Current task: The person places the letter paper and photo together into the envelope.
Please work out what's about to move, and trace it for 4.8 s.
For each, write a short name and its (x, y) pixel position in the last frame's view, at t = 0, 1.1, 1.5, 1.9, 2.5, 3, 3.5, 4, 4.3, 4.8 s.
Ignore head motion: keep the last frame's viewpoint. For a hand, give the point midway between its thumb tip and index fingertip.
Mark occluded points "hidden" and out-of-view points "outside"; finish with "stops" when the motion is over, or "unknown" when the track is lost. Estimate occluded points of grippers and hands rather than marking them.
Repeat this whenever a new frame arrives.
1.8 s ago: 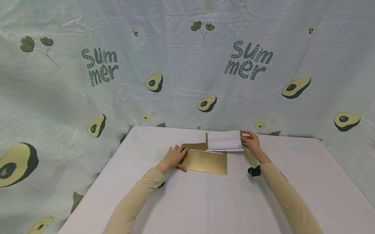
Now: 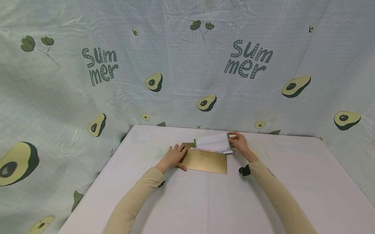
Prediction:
folded white letter paper with green borders and photo: (213, 144) (206, 144) stops
right hand: (227, 137) (219, 138) stops

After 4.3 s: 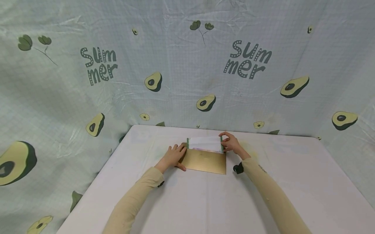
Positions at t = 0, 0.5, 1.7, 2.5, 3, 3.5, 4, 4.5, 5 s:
right hand: (218, 140) (218, 140) (218, 142) (217, 148) (218, 151) (217, 148) (214, 149) stops

